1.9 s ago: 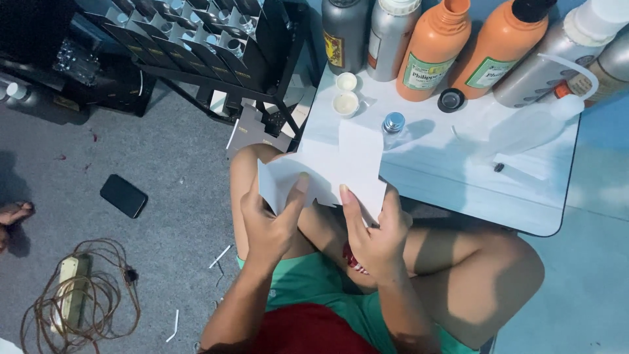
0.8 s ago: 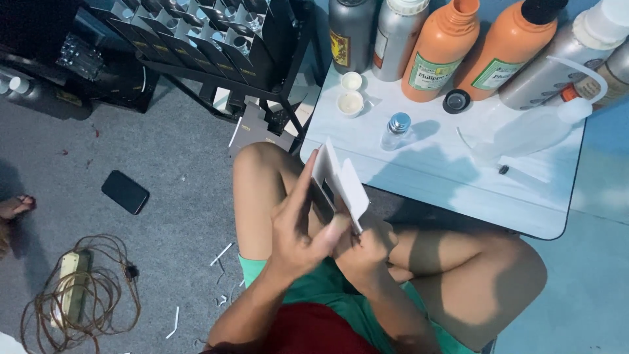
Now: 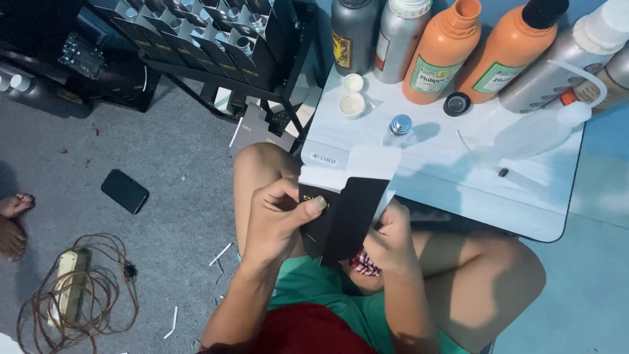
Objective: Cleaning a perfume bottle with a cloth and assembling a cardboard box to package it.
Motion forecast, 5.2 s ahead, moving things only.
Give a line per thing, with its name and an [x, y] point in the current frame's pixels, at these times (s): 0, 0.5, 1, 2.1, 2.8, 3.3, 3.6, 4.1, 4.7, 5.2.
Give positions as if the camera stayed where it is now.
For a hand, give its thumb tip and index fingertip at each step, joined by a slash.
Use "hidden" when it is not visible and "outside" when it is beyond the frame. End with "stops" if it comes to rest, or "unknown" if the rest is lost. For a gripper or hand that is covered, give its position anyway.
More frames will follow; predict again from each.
black cardboard perfume box: [344, 205] [361, 186] [362, 179] [367, 193] [352, 196] [354, 200] [357, 207] [351, 193] [350, 197] [348, 197]
left hand: [323, 206]/[309, 206] [312, 192]/[324, 194] [304, 228]/[314, 163] [368, 231]/[334, 192] [327, 246]/[327, 192] [312, 238]/[323, 186] [312, 235]/[331, 191] [347, 207]/[340, 195] [303, 190]/[323, 207] [335, 200]/[320, 146]
right hand: [351, 214]/[353, 224] [368, 199]/[370, 203] [364, 196]/[364, 212] [390, 182]/[389, 196] [364, 214]/[367, 180] [375, 199]/[364, 193] [380, 197]/[366, 198] [369, 198]/[357, 207] [386, 202]/[358, 191] [382, 210]/[366, 161]

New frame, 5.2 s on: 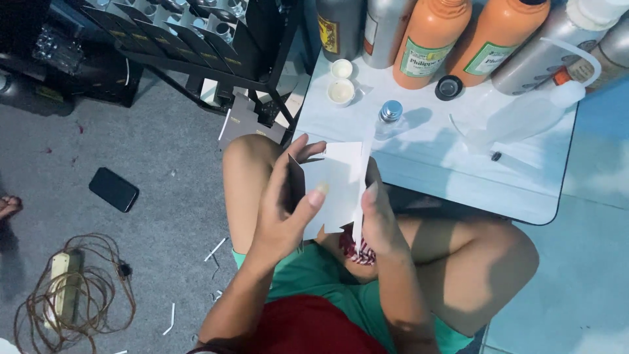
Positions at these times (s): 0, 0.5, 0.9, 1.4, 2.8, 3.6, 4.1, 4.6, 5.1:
black cardboard perfume box: [336, 187] [343, 168] [342, 169] [355, 193] [350, 213] [349, 200] [361, 209] stops
left hand: [322, 190]/[306, 136] [318, 200]/[310, 201] [332, 188]/[328, 175] [339, 218]/[347, 205] [343, 238]/[353, 230] [336, 215]/[341, 204] [319, 215]/[320, 220] [321, 212]/[325, 214] [335, 223]/[329, 217]
right hand: [372, 198]/[355, 149] [355, 180]/[369, 155] [351, 187]/[352, 178] [368, 216]/[388, 183] [369, 241]/[386, 221] [365, 224]/[379, 205] [367, 228]/[377, 212] [360, 230]/[370, 211] [367, 223]/[375, 203]

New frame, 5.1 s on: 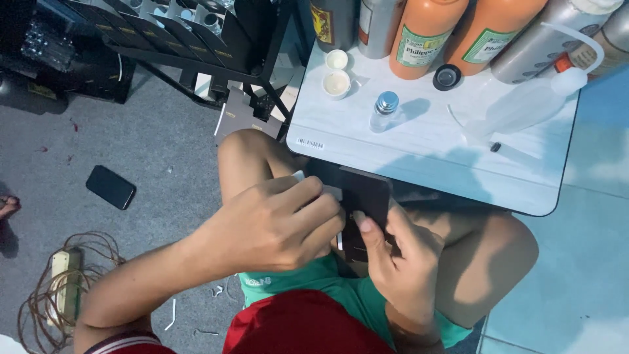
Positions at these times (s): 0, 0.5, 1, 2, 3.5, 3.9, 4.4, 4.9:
black cardboard perfume box: [358, 206] [364, 203] [373, 188] [383, 166] [371, 188] [373, 183] stops
white adhesive backing strip: [340, 240] [346, 237] [343, 236] hidden [222, 274] stops
left hand: [331, 222]/[325, 216] [337, 214]/[353, 194] [335, 250]/[341, 243] [219, 262]/[215, 239] [344, 254]/[348, 198] [360, 240]/[369, 183] [368, 238]/[374, 179] [369, 238]/[370, 179]
right hand: [364, 222]/[372, 201] [375, 215]/[386, 190] [392, 188]/[401, 176] [414, 171]/[416, 154] [402, 179]/[394, 169] [406, 181]/[397, 172] [405, 182]/[397, 172] [400, 183]/[401, 173]

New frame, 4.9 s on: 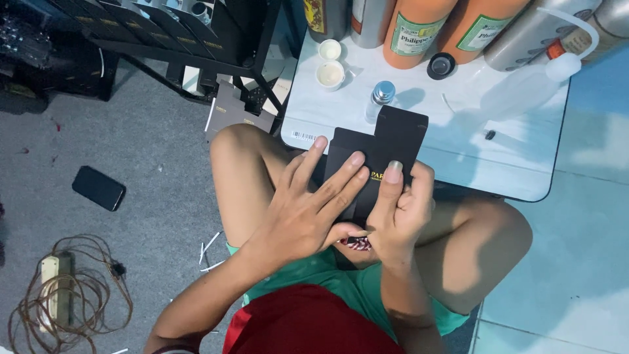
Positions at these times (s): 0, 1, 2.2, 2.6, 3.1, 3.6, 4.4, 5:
black cardboard perfume box: [368, 170] [372, 168] [403, 163] [374, 178] [370, 183] [371, 178] [387, 172] [395, 189]
left hand: [364, 229]/[364, 169] [370, 258]/[361, 191] [356, 237]/[346, 202] [381, 189]/[371, 174] [377, 178]/[361, 195] [375, 184]/[361, 184] [374, 216]/[359, 228] [380, 231]/[357, 250]
right hand: [395, 172]/[395, 162] [399, 165]/[397, 158] [447, 158]/[433, 147] [412, 171]/[397, 162] [409, 176]/[393, 169] [410, 170]/[396, 164] [430, 165]/[416, 156] [397, 165]/[395, 188]

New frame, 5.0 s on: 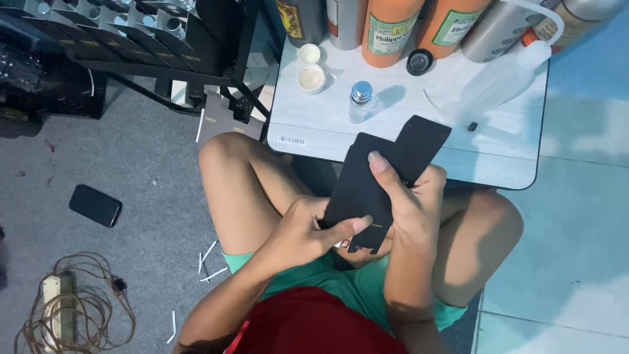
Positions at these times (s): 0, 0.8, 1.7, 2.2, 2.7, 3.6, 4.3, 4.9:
black cardboard perfume box: [375, 184] [366, 188] [368, 175] [365, 166] [372, 168] [363, 171] [361, 172] [359, 174]
left hand: [362, 226]/[342, 246] [357, 204]/[341, 225] [352, 220]/[345, 197] [349, 207]/[332, 156] [361, 215]/[327, 147] [343, 195]/[337, 161] [347, 204]/[324, 171] [347, 194]/[325, 143]
right hand: [376, 160]/[376, 183] [363, 162]/[364, 186] [363, 171]/[372, 178] [384, 153]/[373, 164] [399, 162]/[416, 129] [379, 186]/[372, 142] [378, 183]/[371, 150] [377, 170]/[374, 122]

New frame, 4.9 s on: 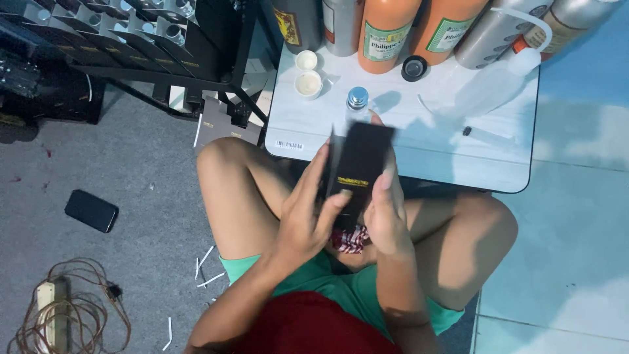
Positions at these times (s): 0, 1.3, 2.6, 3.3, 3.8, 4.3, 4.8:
black cardboard perfume box: [356, 175] [274, 162] [343, 180] [345, 191] [348, 189] [333, 193] [339, 185]
left hand: [344, 195]/[322, 145] [292, 195]/[244, 121] [332, 212]/[334, 189] [339, 227]/[341, 199] [358, 238]/[345, 177] [352, 230]/[332, 185] [353, 218]/[336, 182]
right hand: [373, 172]/[370, 124] [338, 225]/[336, 208] [316, 211]/[369, 159] [331, 211]/[369, 167] [340, 207]/[373, 165] [336, 215]/[344, 175] [335, 201]/[360, 155]

